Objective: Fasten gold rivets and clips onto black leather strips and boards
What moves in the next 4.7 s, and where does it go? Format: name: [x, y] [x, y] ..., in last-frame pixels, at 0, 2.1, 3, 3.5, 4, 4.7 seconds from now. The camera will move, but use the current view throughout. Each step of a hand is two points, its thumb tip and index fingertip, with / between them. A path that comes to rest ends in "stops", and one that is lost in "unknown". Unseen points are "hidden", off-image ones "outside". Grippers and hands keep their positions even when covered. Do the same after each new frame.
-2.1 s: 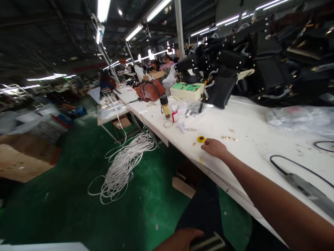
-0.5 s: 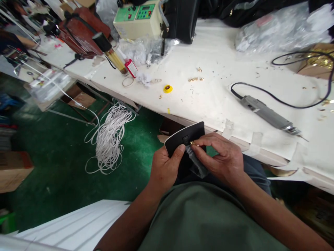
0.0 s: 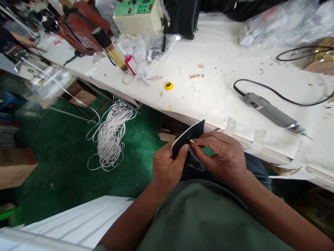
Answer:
black and beige leather panel with strips: [186, 142] [199, 153] [219, 150] [231, 153] stops
left hand: [186, 147]/[188, 147] [189, 161]/[197, 141] [222, 131]/[217, 123] [233, 129]/[228, 121] [231, 127]/[230, 119] [234, 129]/[237, 123]
right hand: [194, 144]/[193, 146] [197, 150]/[195, 140] [229, 135]/[226, 139] [240, 127]/[242, 136] [237, 126]/[241, 132] [237, 126]/[240, 131]

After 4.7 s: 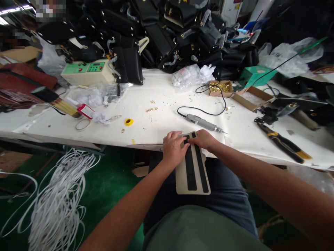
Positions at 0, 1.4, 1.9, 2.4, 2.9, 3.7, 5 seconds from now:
black and beige leather panel with strips: [192, 166] [189, 145] [189, 142] [191, 170] [192, 170] [191, 167] [191, 166]
gray corded electric screwdriver: [202, 123] [202, 123] [202, 123] [202, 123] [202, 123] [202, 123] [205, 108]
left hand: [187, 145]/[187, 140] [194, 147]/[191, 142] [194, 148]/[190, 144] [188, 145]/[186, 141] stops

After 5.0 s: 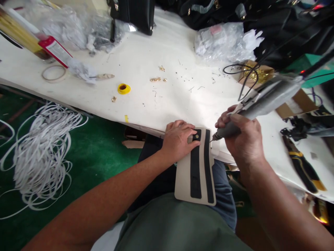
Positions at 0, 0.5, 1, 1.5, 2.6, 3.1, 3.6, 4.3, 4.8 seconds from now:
black and beige leather panel with strips: [195, 167] [196, 168] [196, 169] [195, 170] [195, 167] [199, 172] [194, 182] [159, 172] [123, 174]
gray corded electric screwdriver: [261, 103] [254, 114] [250, 114] [247, 114] [217, 117] [222, 124] stops
gold metal clip: [114, 99] [114, 99] [114, 99] [114, 99] [114, 99] [114, 99] [114, 99] [118, 99] [122, 100]
small gold screw rivet: [197, 136] [197, 136] [198, 136] [197, 136] [196, 137] [197, 137] hidden hidden [115, 200]
left hand: [199, 142]/[197, 134] [200, 143]/[197, 134] [200, 142]/[197, 134] [200, 142]/[197, 135] [199, 143]/[196, 135] [199, 143]/[197, 136] [205, 195]/[203, 165] [144, 185]/[144, 182] [110, 156]/[119, 148]
right hand: [236, 109]/[225, 112] [212, 117]/[215, 128] unknown

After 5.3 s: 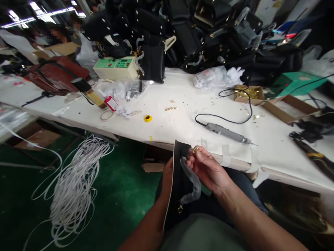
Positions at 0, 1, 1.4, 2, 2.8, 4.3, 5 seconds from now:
black and beige leather panel with strips: [170, 170] [203, 165] [203, 165] [209, 166] [207, 166] [218, 183] [218, 175]
gold metal clip: [195, 150] [207, 166] [209, 167] [210, 168] [208, 166] hidden hidden
small gold screw rivet: hidden hidden hidden hidden hidden [218, 207] [220, 197]
right hand: [198, 152]/[197, 152] [211, 170]/[211, 171] [212, 171]/[212, 173] [215, 172]/[213, 174] [213, 169]/[213, 172] [220, 162]/[216, 164] [221, 159]/[218, 161]

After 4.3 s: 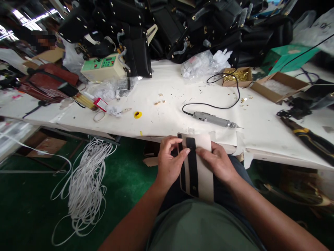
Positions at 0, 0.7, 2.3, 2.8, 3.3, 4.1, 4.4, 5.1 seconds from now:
black and beige leather panel with strips: [196, 167] [197, 160] [194, 145] [201, 137] [199, 152] [196, 154] [196, 155] [197, 158]
small gold screw rivet: [194, 188] [198, 179] hidden hidden hidden [196, 170] stops
left hand: [187, 149]/[182, 142] [195, 145]/[191, 143] [200, 143]/[194, 132] [202, 141]/[199, 137] [201, 142]/[199, 136] [195, 136]/[196, 132] [195, 136]/[196, 132] [197, 138]/[197, 133]

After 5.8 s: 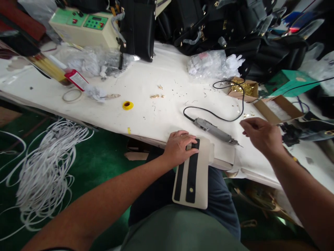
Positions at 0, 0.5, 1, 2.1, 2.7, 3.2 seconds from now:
gray corded electric screwdriver: [215, 131] [215, 131] [215, 131] [215, 126] [242, 128] [235, 130]
right hand: [238, 126]/[238, 127] [197, 146]/[196, 148] [196, 145]/[198, 148] [213, 129]/[213, 126] [211, 126]/[215, 131] [203, 132]/[206, 131]

